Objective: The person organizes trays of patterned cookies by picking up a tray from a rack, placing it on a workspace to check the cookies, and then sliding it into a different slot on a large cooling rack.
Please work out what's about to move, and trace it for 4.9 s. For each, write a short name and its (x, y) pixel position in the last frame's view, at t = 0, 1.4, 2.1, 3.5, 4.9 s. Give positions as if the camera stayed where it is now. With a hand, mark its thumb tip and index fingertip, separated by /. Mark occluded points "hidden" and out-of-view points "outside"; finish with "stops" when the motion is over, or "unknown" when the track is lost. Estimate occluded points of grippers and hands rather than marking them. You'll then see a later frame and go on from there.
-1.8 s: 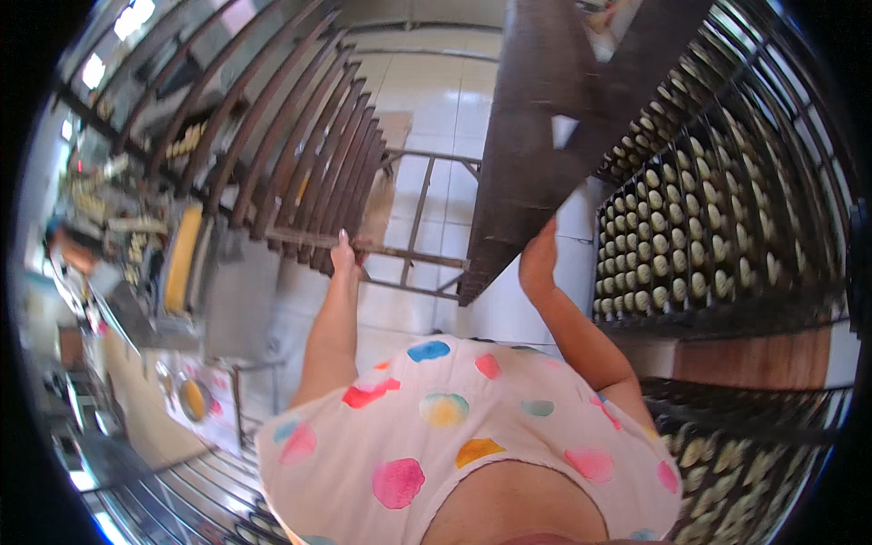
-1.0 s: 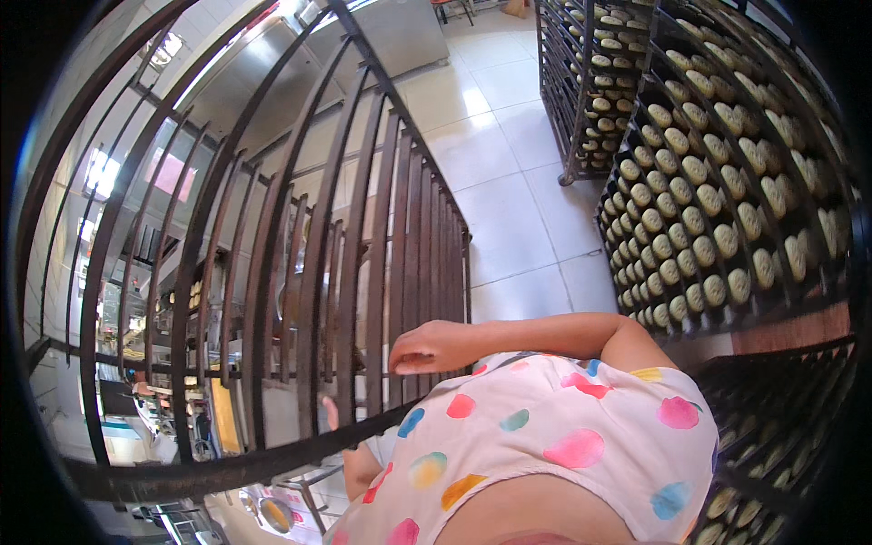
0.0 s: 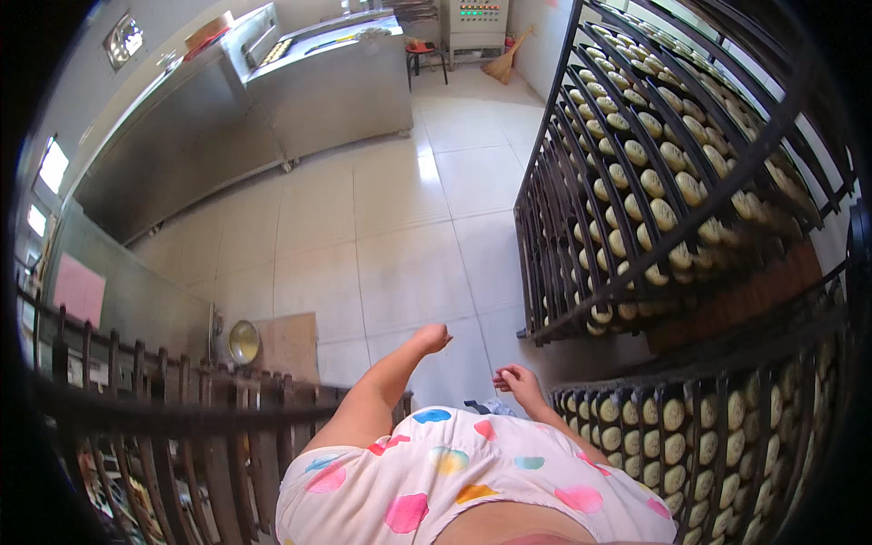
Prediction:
wheeled rack loaded with cookie trays: (654, 184) (654, 184) (654, 184) (663, 139) (649, 105)
left hand: (452, 340)/(442, 341) (434, 106)/(433, 110) (499, 99)/(493, 100) (714, 102)/(719, 117) (694, 82)/(700, 102)
right hand: (504, 373)/(497, 373) (504, 137)/(501, 141) (546, 114)/(543, 116) (549, 55)/(563, 71) (541, 73)/(552, 80)

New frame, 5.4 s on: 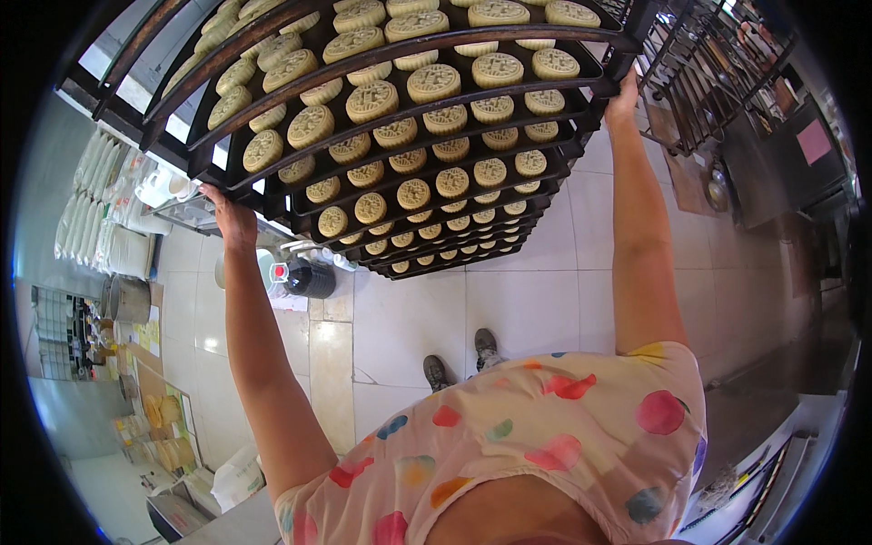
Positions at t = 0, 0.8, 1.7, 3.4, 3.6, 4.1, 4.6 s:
wheeled rack loaded with cookie trays: (402, 123) (281, 98) stops
dark baking tray of patterned cookies: hidden (431, 167) (463, 256) (483, 231) (495, 234) (521, 237) (520, 240)
round patterned cookie: hidden hidden (565, 315) (448, 333) (461, 337) (478, 337) (460, 311)
left hand: (201, 190)/(227, 171) (334, 205)/(341, 196) (301, 248)/(320, 257) (461, 104)/(486, 120) (463, 114)/(480, 126) (423, 154)/(431, 176) (404, 172)/(403, 190)
right hand: (632, 66)/(613, 59) (525, 144)/(524, 146) (588, 337)/(592, 338) (455, 387)/(468, 385) (457, 378)/(471, 379) (454, 362)/(461, 355) (441, 299)/(450, 304)

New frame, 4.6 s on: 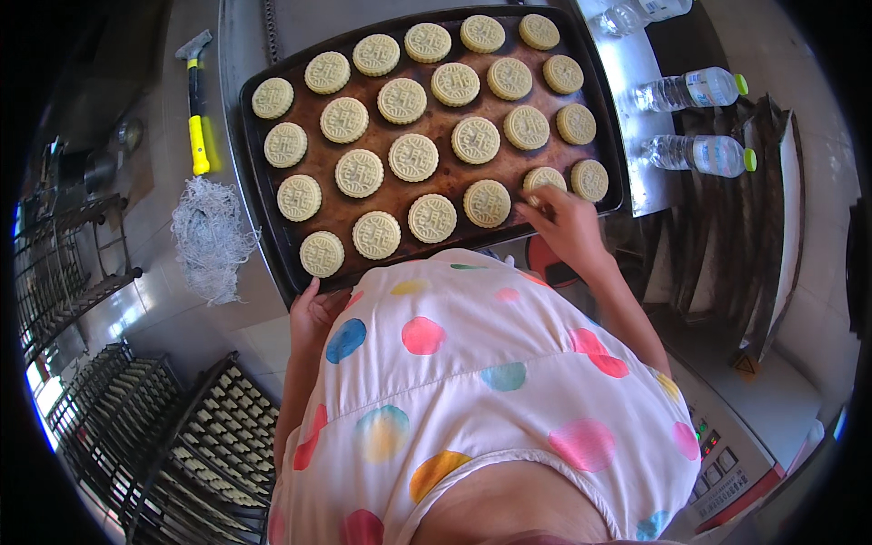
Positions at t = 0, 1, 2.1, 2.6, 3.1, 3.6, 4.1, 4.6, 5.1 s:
dark baking tray of patterned cookies: (429, 136) (423, 145) (418, 94) (422, 63) (410, 47) (411, 40) (408, 26) stops
round patterned cookie: (544, 187) (542, 182) (518, 139) (502, 87) (487, 57) (483, 50) (479, 38) hidden hidden
left hand: (316, 280)/(339, 283) (316, 277)/(335, 280) (308, 218)/(318, 225) (316, 149)/(329, 157) (314, 118)/(320, 125) (313, 107)/(319, 113) (325, 233)/(336, 237) (337, 389)/(338, 382) (308, 518)/(309, 512)
right hand: (528, 209)/(533, 200) (540, 197)/(540, 193) (542, 168)/(530, 176) (525, 108)/(515, 115) (509, 74)/(502, 80) (504, 67)/(497, 73) (461, 152)/(454, 159) (386, 245)/(378, 251) (264, 467)/(266, 468)

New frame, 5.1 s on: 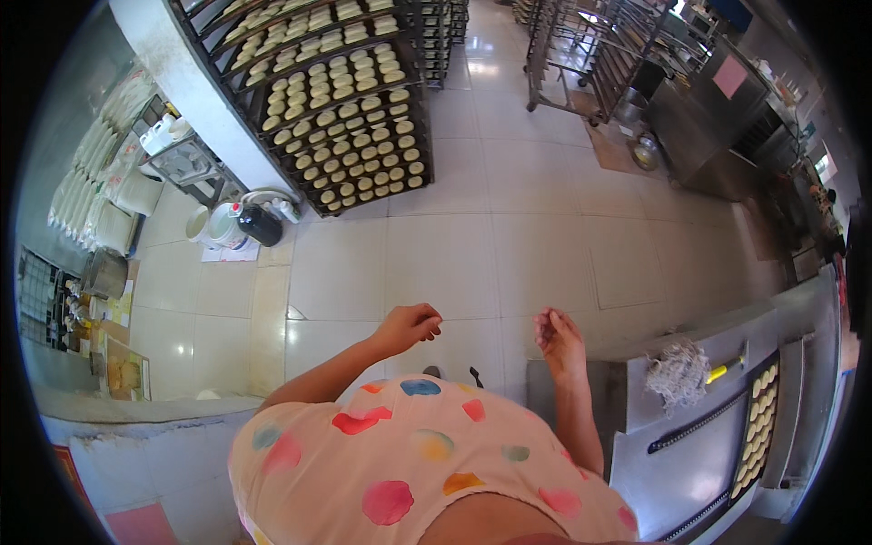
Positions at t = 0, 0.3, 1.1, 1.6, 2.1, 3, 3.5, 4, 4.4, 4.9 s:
dark baking tray of patterned cookies: hidden hidden (332, 95) (338, 106) (342, 116) (364, 195) (370, 177) (370, 178) (372, 177) (399, 189)
left hand: (437, 322)/(438, 322) (354, 265)/(359, 265) (289, 134)/(294, 134) (283, 163)/(288, 163) (260, 145)/(261, 167) (268, 193)/(281, 203) (276, 163)/(290, 172) (299, 137)/(300, 158) (306, 135)/(312, 149) (288, 181)/(297, 189)
right hand: (558, 315)/(548, 312) (465, 223)/(457, 224) (392, 98)/(392, 102) (410, 122)/(409, 123) (431, 94)/(431, 109) (476, 221)/(471, 242) (496, 223)/(498, 245) (471, 249)/(480, 271) (466, 250)/(474, 270) (422, 298)/(436, 302)

